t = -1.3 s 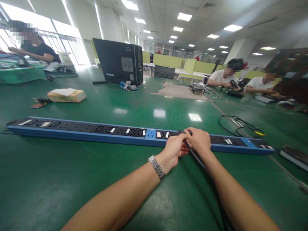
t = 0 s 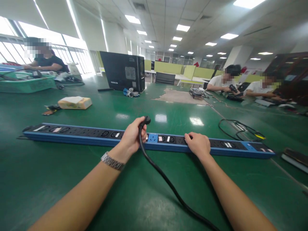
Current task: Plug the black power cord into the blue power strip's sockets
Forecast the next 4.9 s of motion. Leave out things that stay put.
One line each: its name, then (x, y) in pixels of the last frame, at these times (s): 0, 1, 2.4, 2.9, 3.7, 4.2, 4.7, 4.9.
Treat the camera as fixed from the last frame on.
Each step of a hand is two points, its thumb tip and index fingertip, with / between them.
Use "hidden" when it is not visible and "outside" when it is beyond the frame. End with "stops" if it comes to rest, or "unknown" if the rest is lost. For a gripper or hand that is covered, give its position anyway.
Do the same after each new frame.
black power cord with plug: (163, 175) (169, 181) (121, 189) (123, 187) (129, 187) (133, 184) stops
left hand: (145, 119)/(146, 129) (154, 134)/(153, 146) (122, 131)/(118, 143) (122, 131)/(115, 147) (124, 133)/(125, 142) (119, 131)/(119, 139) (122, 132)/(121, 141) (123, 133)/(118, 141)

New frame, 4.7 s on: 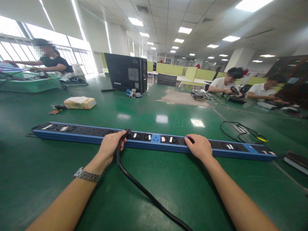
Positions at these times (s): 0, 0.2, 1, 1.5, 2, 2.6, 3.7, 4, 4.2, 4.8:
black power cord with plug: (135, 183) (135, 183) (133, 184) (134, 184) (139, 189) (170, 180) stops
left hand: (127, 131)/(125, 140) (127, 132)/(123, 140) (125, 131)/(128, 132) (129, 133)/(129, 144) (141, 134)/(140, 144) (158, 137)/(158, 147) (156, 139)/(158, 134) (154, 139)/(158, 135) (150, 137)/(153, 133) (148, 140)/(151, 136)
right hand: (186, 138)/(186, 138) (187, 138)/(186, 138) (186, 138)/(186, 138) (186, 138)/(186, 138) (186, 138)/(186, 138) (186, 138)/(186, 138) (186, 138)/(187, 138) (186, 138)/(186, 138) (188, 137)/(188, 136) (154, 135)/(155, 145)

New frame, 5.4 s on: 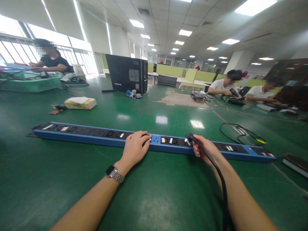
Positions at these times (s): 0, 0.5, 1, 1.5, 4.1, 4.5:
black power cord with plug: (220, 175) (215, 177) (203, 177) (202, 179) outside outside
right hand: (193, 134)/(193, 143) (187, 136)/(189, 146) (184, 138)/(187, 148) (183, 139)/(181, 148) (266, 145)/(267, 156) (254, 144)/(262, 153)

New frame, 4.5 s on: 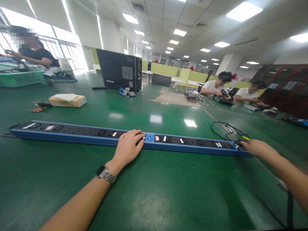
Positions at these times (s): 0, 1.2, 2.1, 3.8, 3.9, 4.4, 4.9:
black power cord with plug: (290, 196) (289, 179) (280, 184) (284, 193) (283, 191) (272, 180) (255, 176)
right hand: (241, 141)/(247, 149) (236, 140)/(248, 149) (228, 140)/(237, 146) (229, 142)/(236, 148) (229, 143)/(236, 150) (227, 137)/(234, 146) (208, 140)/(217, 150)

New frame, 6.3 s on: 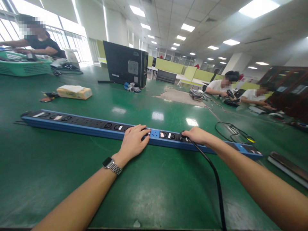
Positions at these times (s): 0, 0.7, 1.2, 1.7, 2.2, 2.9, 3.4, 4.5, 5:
black power cord with plug: (214, 170) (212, 170) (212, 172) (206, 176) (200, 168) (199, 167) (169, 172) (171, 174) (139, 172)
right hand: (182, 132)/(188, 142) (181, 133)/(187, 139) (180, 133)/(186, 143) (180, 136)/(184, 145) (188, 134)/(188, 135) stops

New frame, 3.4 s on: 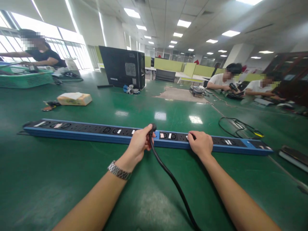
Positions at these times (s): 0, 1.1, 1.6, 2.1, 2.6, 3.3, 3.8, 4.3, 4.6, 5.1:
black power cord with plug: (171, 175) (173, 176) (139, 176) (139, 180) (139, 181) (158, 177) (167, 175) (170, 175) (173, 169) (114, 177)
left hand: (153, 123)/(155, 133) (158, 131)/(158, 142) (119, 117)/(119, 127) (125, 127)/(122, 137) (126, 129)/(123, 139) (154, 129)/(153, 142) (159, 132)/(154, 146) (158, 133)/(158, 143) (147, 123)/(151, 130) (97, 124)/(97, 131)

